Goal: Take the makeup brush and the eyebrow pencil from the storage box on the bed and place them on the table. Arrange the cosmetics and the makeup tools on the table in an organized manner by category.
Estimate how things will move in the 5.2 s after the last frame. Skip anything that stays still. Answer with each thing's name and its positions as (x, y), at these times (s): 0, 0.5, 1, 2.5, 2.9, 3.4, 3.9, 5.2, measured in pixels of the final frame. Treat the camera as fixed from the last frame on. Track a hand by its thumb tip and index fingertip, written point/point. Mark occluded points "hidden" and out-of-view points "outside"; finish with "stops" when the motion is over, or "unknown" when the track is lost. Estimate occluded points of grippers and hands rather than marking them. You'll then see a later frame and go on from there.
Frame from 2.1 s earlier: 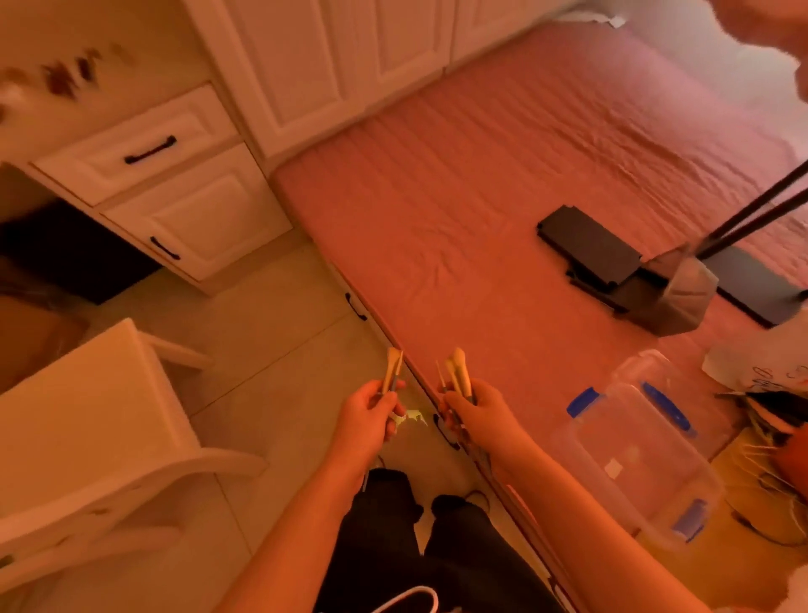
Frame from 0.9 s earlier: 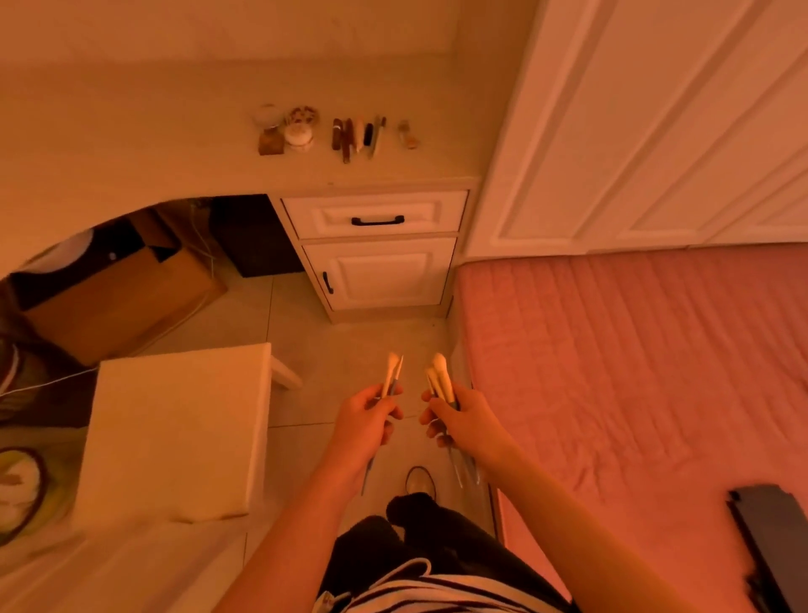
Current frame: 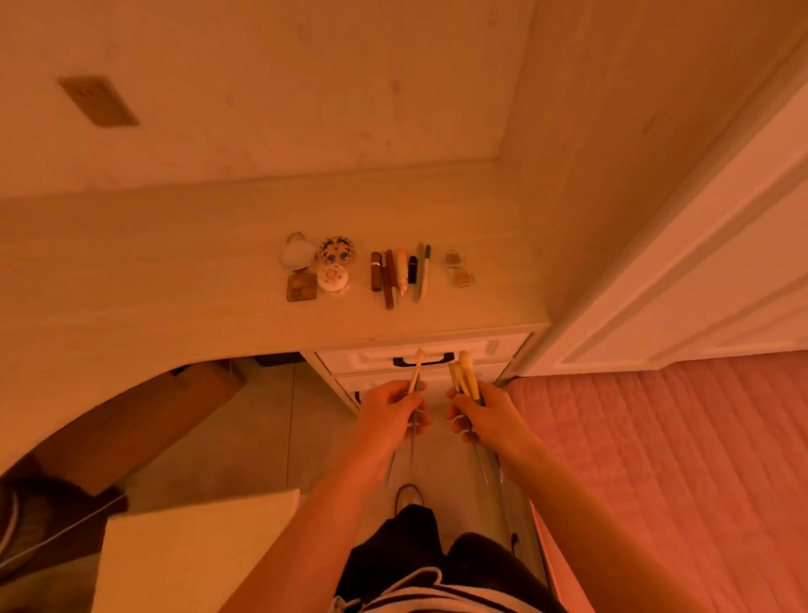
small bunch of thin makeup brushes: (409, 402) (420, 307) (475, 271) (492, 271) stops
bunch of thicker makeup brushes: (476, 411) (484, 308) (514, 277) (503, 265) stops
round silver compact with ring: (298, 254) (298, 254) (298, 254) (298, 254) (298, 254) (298, 254) (296, 254) (228, 219)
left hand: (419, 395)/(428, 387) (428, 300)/(436, 298) (476, 271)/(480, 265) (468, 238)/(475, 235) (406, 232)/(411, 225) (307, 251)/(308, 247) (289, 256)/(283, 253) (222, 224)/(214, 213)
right hand: (458, 397)/(447, 397) (468, 289)/(461, 294) (499, 263)/(494, 263) (507, 247)/(506, 249) (461, 237)/(457, 230) (368, 237)/(365, 237) (308, 243)/(320, 232) (242, 209)/(247, 209)

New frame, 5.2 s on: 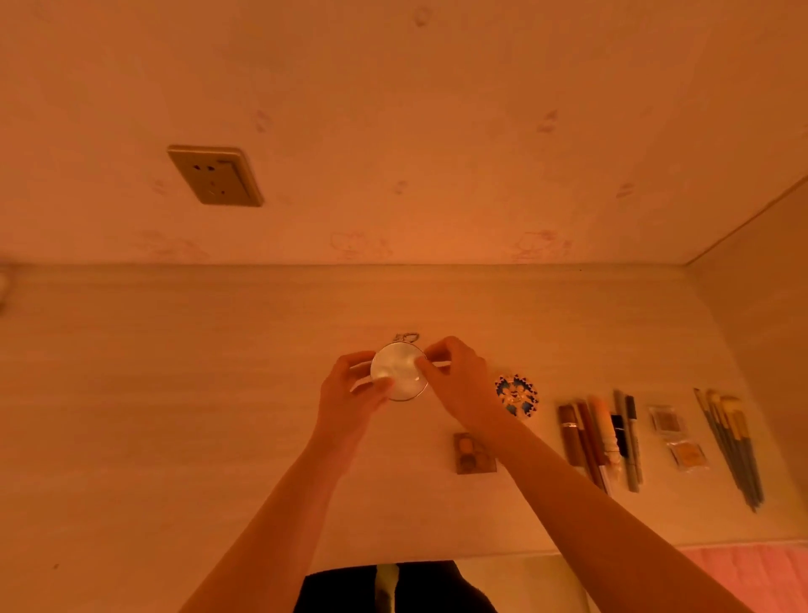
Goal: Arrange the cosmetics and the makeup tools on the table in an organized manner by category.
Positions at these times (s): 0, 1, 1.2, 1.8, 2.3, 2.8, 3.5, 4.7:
round silver compact with ring: (400, 370) (331, 399) (311, 422) (288, 439) (286, 444) (285, 450) (276, 461) (292, 458)
left hand: (393, 379)/(378, 358) (333, 429)/(324, 373) (319, 438)/(305, 396) (303, 445)/(289, 409) (298, 469)/(295, 407) (297, 465)/(296, 407) (301, 461)/(291, 425) (300, 459)/(286, 384)
right hand: (419, 356)/(423, 353) (356, 380)/(349, 367) (335, 409)/(333, 381) (298, 458)/(303, 412) (297, 459)/(291, 395) (295, 460)/(290, 405) (297, 428)/(284, 414) (308, 424)/(302, 403)

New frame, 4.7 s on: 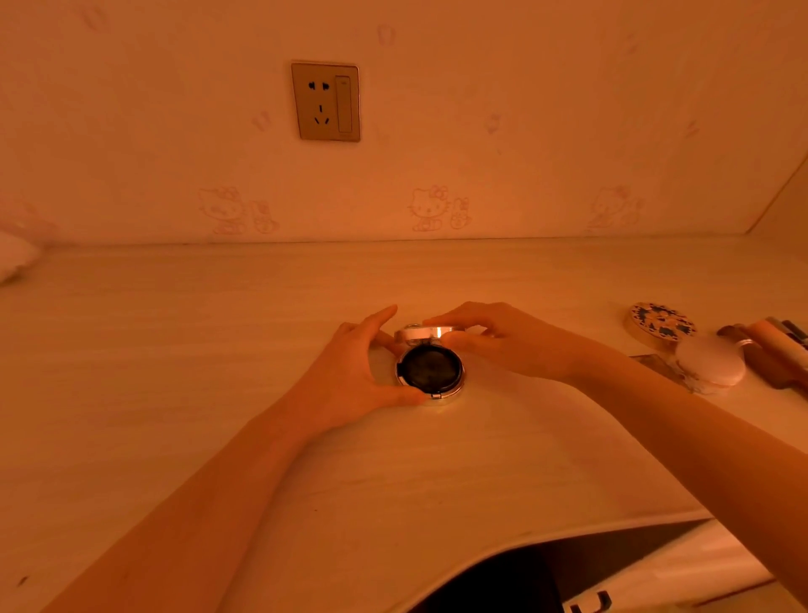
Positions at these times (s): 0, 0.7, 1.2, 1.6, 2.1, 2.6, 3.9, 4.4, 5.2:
round silver compact with ring: (431, 369) (430, 368) (431, 363) (418, 349) (365, 298) (341, 272) stops
left hand: (425, 396)/(399, 300) (427, 399)/(393, 327) (429, 393)/(394, 347) (413, 362)/(410, 322) (357, 309)/(351, 276) (332, 284)/(330, 258) (487, 316)/(491, 297) (621, 318)/(614, 307) (667, 321)/(623, 304)
right hand: (440, 334)/(421, 322) (443, 330)/(421, 322) (458, 376)/(458, 334) (436, 368)/(434, 326) (379, 310)/(378, 279) (355, 282)/(353, 259) (541, 318)/(537, 286) (675, 310)/(670, 298) (669, 302)/(663, 309)

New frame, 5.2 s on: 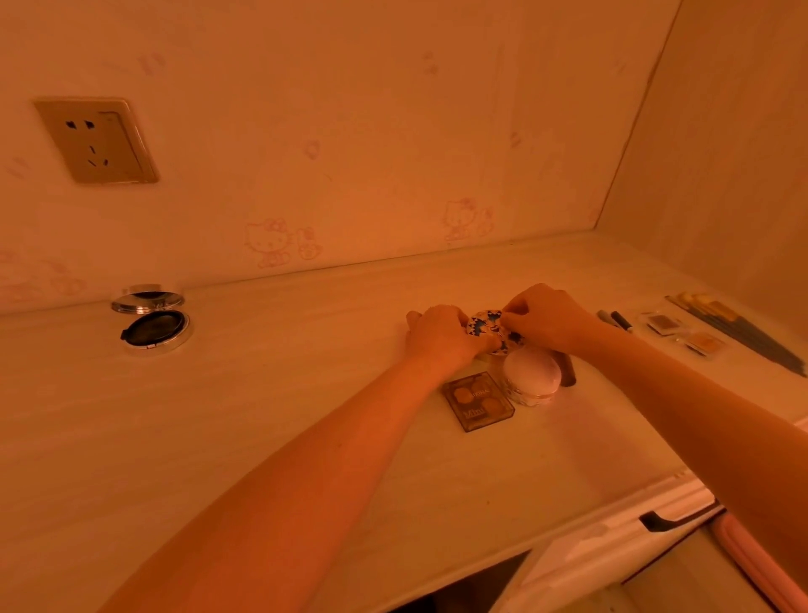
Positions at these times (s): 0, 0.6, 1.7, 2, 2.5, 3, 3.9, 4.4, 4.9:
blue and gold patterned compact: (492, 331) (472, 319) (244, 380) (224, 392) (208, 381) (194, 380) (216, 386) (239, 401) (240, 401)
left hand: (500, 334)/(466, 320) (465, 327)/(452, 296) (230, 384)/(226, 345) (212, 391)/(204, 360) (177, 368)/(200, 356) (166, 370)/(196, 333) (199, 381)/(201, 355) (240, 426)/(229, 375) (245, 426)/(230, 388)
right hand: (502, 313)/(504, 319) (484, 297)/(481, 289) (281, 362)/(257, 326) (251, 405)/(241, 330) (192, 419)/(230, 333) (174, 422)/(195, 333) (233, 347)/(212, 333) (248, 354)/(231, 343) (236, 355)/(225, 356)

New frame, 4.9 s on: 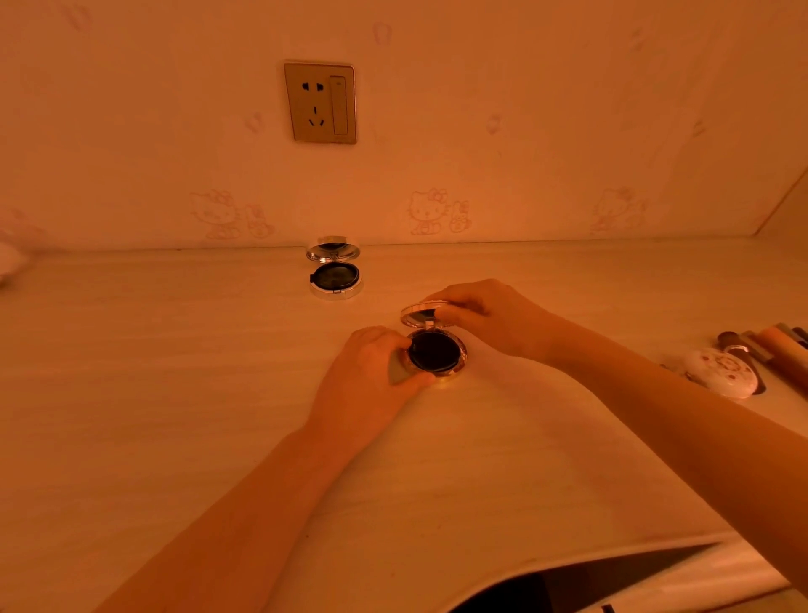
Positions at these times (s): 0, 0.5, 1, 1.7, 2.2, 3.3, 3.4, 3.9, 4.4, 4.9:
blue and gold patterned compact: (434, 350) (435, 350) (433, 350) (428, 324) (413, 285) (409, 277) stops
left hand: (438, 373)/(417, 338) (436, 372)/(416, 337) (436, 369)/(418, 335) (419, 328)/(419, 300) (399, 295)/(397, 278) (479, 305)/(477, 284) (509, 317)/(509, 295) (668, 343)/(663, 332) (718, 359)/(675, 381) (722, 381)/(693, 370)
right hand: (435, 309)/(418, 308) (436, 307)/(418, 304) (461, 344)/(466, 309) (442, 337)/(439, 305) (427, 297)/(425, 274) (504, 301)/(501, 272) (543, 305)/(536, 279) (733, 354)/(721, 334) (729, 360)/(728, 376) (728, 381)/(741, 350)

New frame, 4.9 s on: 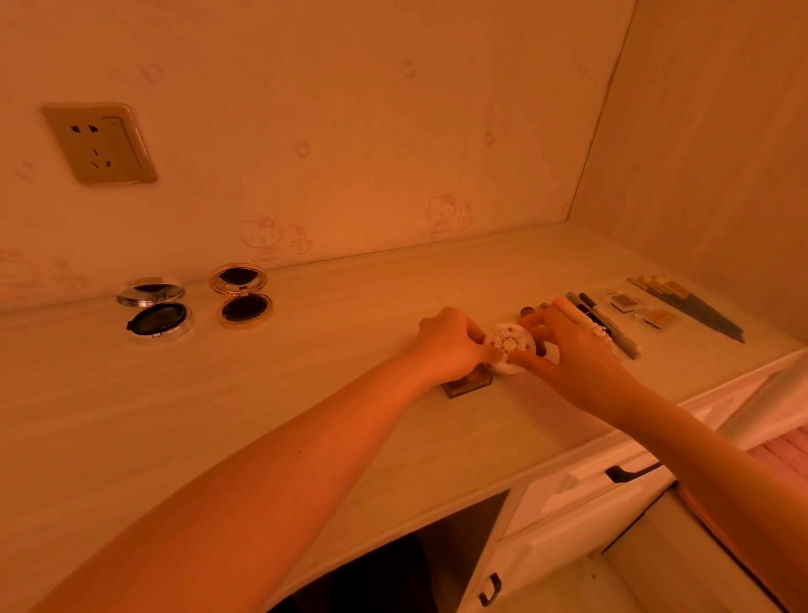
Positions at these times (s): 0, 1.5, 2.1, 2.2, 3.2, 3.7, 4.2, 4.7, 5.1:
white floral round compact: (510, 348) (323, 345) (244, 349) (243, 348) (269, 366) (274, 384) (276, 386) stops
left hand: (505, 352)/(490, 347) (312, 328)/(314, 333) (234, 349)/(241, 324) (236, 351)/(242, 324) (283, 386)/(265, 344) (283, 405)/(268, 363) (287, 406)/(271, 366) (285, 405)/(269, 365) (285, 394)/(275, 350)
right hand: (507, 352)/(519, 323) (323, 355)/(325, 315) (229, 378)/(250, 312) (225, 378)/(249, 316) (264, 331)/(261, 319) (265, 343)/(259, 334) (264, 341)/(258, 340) (306, 351)/(307, 327) (289, 393)/(297, 353)

